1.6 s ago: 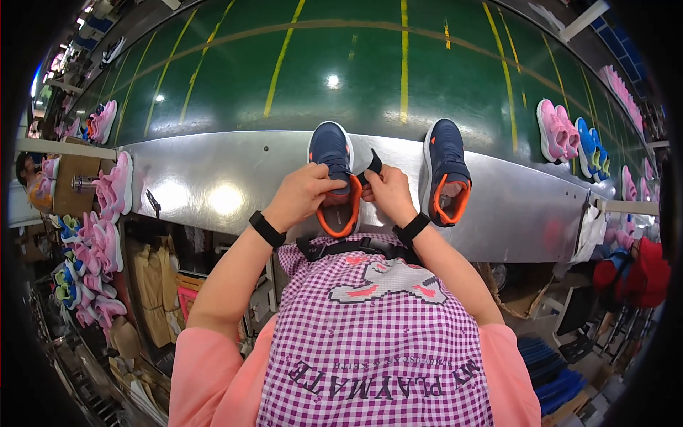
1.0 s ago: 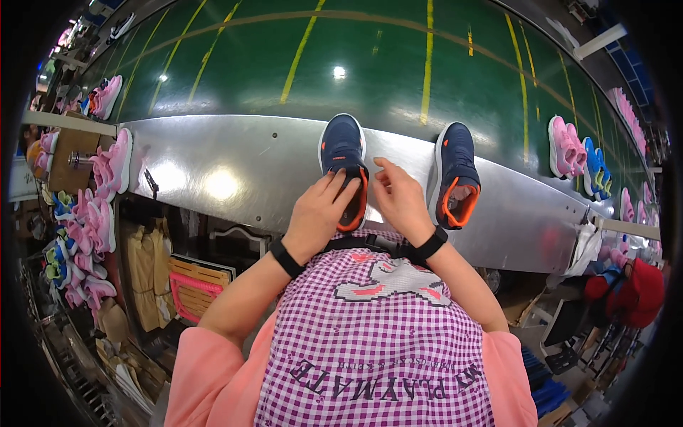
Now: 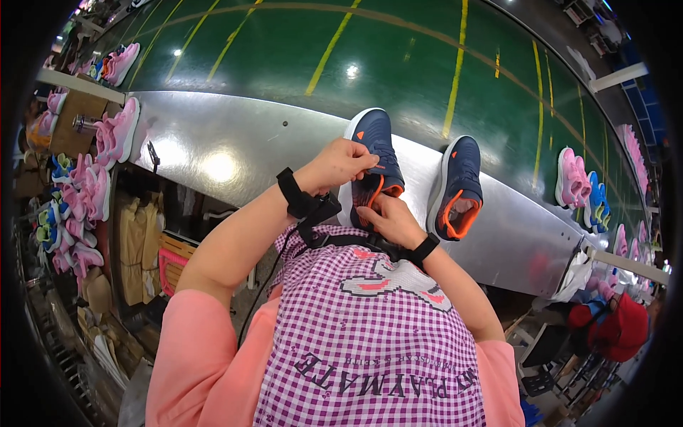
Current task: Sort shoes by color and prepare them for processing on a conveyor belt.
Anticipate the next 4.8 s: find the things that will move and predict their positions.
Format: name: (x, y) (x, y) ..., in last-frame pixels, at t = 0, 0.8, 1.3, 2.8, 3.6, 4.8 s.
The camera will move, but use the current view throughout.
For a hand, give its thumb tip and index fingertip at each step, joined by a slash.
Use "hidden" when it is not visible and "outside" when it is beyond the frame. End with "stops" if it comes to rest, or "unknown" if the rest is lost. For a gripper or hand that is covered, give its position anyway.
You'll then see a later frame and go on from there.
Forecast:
navy sneaker with orange lining: (374, 164) (354, 158) (352, 157) (371, 160) (376, 160) (371, 156)
left hand: (378, 159)/(367, 173) (356, 181)/(366, 158) (354, 186)/(364, 176) (372, 164)/(367, 176) (378, 154)/(364, 163) (376, 138)/(365, 152)
right hand: (360, 210)/(372, 214) (376, 160)/(378, 157) (375, 160)/(375, 163) (369, 191)/(375, 205) (373, 187)/(377, 199) (359, 182)/(365, 197)

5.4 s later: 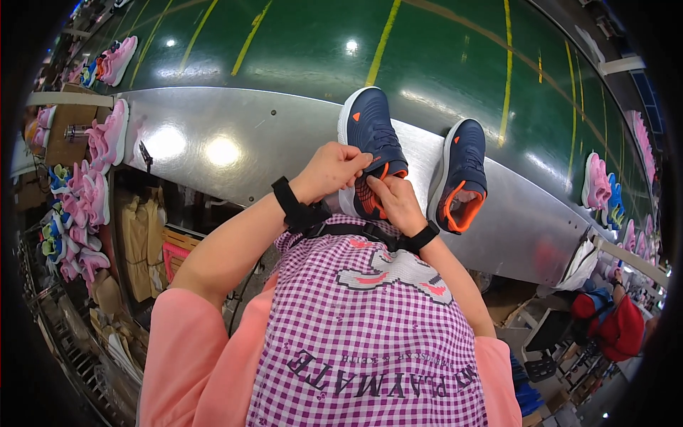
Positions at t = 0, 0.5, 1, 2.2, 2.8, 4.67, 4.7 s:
navy sneaker with orange lining: (372, 149) (371, 149) (372, 148) (433, 147) (437, 161) (569, 147) (569, 147)
navy sneaker with orange lining: (459, 176) (459, 176) (459, 176) (469, 170) (474, 176) (584, 155) (584, 155)
left hand: (371, 155)/(363, 174) (363, 165)/(347, 181) (380, 149)/(385, 137) (371, 165)/(375, 151) (348, 167)/(350, 148) (355, 172)/(356, 157) (346, 174)/(347, 159)
right hand: (370, 179)/(377, 196) (364, 213)/(375, 202) (367, 205)/(375, 199) (401, 197)/(411, 187) (396, 220)/(413, 201) (422, 175)/(433, 149) (423, 175)/(434, 149)

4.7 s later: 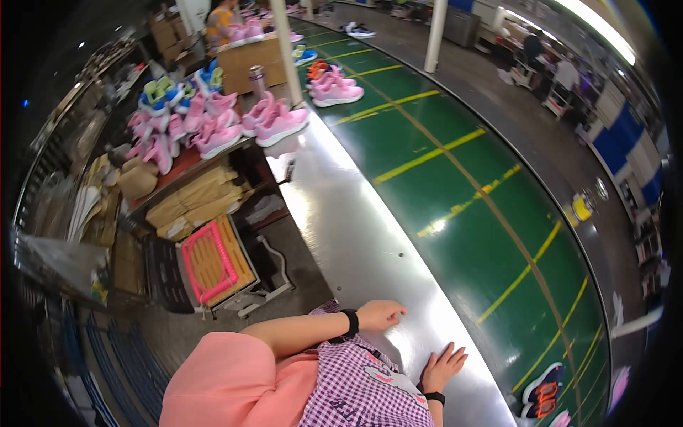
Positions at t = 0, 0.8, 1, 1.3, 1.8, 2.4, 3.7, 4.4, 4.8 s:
pink strap sneaker: (337, 94) (337, 94) (337, 94) (337, 94) (339, 104) (357, 115) (374, 238) stops
pink strap sneaker: (331, 82) (331, 82) (331, 82) (331, 82) (333, 86) (335, 111) (343, 199) stops
left hand: (396, 322)/(404, 314) (337, 195)/(340, 189) (332, 156)/(336, 148) (321, 126)/(325, 115) (312, 116)/(320, 109) (357, 136)/(354, 134) (363, 246)/(376, 239) (351, 253)/(367, 250) (352, 258)/(366, 256)
right hand: (434, 357)/(453, 346) (396, 312)/(420, 302) (374, 304)/(403, 295) (366, 309)/(400, 297) (357, 309)/(393, 303) (359, 307)/(393, 299) (363, 274)/(386, 264) (362, 273)/(382, 257) (360, 274)/(381, 257)

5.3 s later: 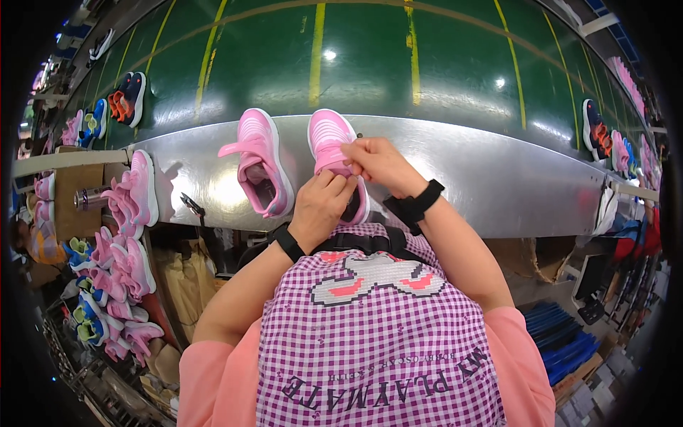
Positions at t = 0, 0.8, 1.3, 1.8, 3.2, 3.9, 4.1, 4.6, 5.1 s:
pink strap sneaker: (336, 160) (347, 157) (343, 163) (338, 165) (374, 147) stops
pink strap sneaker: (263, 162) (263, 162) (263, 162) (263, 162) (284, 168) (290, 169) (278, 172) (290, 172) (303, 169)
left hand: (346, 194)/(356, 178) (337, 198)/(345, 184) (336, 194)/(344, 182) (258, 194)/(232, 178) (292, 177)/(295, 163) (322, 190)/(323, 175) (311, 203)/(317, 186) (270, 165)/(271, 179) (301, 169)/(300, 187)
right hand: (341, 145)/(348, 165) (357, 173)/(361, 190) (348, 181)/(360, 201) (365, 185)/(365, 163) (319, 160)/(316, 156) (329, 175)/(320, 163) (321, 181)/(310, 166) (299, 216)/(312, 206) (322, 210)/(330, 205)

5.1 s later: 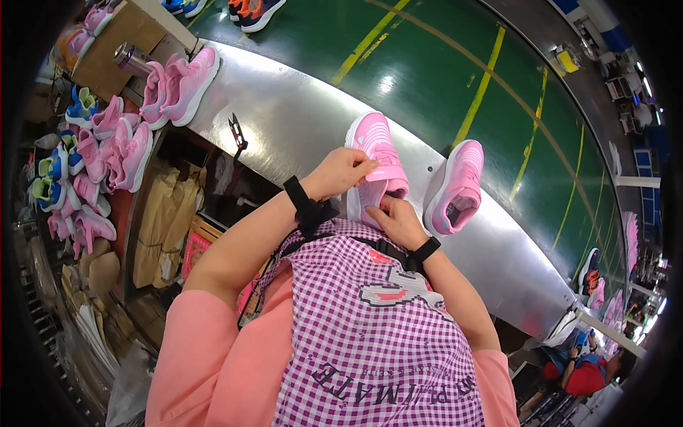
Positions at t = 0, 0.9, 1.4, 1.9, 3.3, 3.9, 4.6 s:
pink strap sneaker: (456, 187) (456, 187) (456, 187) (463, 179) (500, 104) stops
pink strap sneaker: (375, 165) (375, 166) (375, 162) (423, 185) (471, 96) stops
left hand: (378, 165)/(364, 179) (367, 175)/(356, 177) (362, 177)/(348, 176) (352, 216)/(349, 210) (216, 122)/(214, 107) (213, 118)/(211, 100) (229, 95)/(227, 80)
right hand: (369, 210)/(374, 209) (367, 211)/(374, 213) (364, 207)/(374, 207) (429, 240)/(445, 215) (392, 141)/(407, 138) (376, 143)/(391, 137) (401, 124)/(414, 122)

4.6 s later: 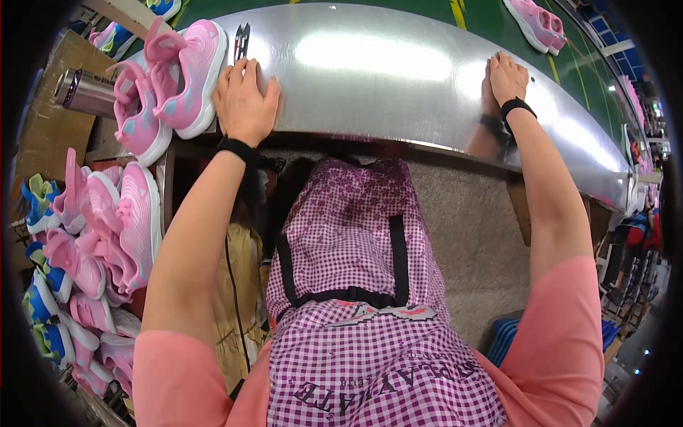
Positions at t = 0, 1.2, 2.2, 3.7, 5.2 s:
navy sneaker with orange lining: hidden hidden outside (434, 53) (451, 62)
navy sneaker with orange lining: hidden hidden outside (323, 29) (323, 29)
left hand: (270, 80)/(253, 61) (258, 67)/(253, 55) outside (476, 92)/(502, 80) (435, 88)/(458, 73)
right hand: (493, 59)/(498, 55) (485, 73)/(496, 62) (491, 101)/(502, 86) (441, 92)/(451, 64) (466, 16)/(457, 53)

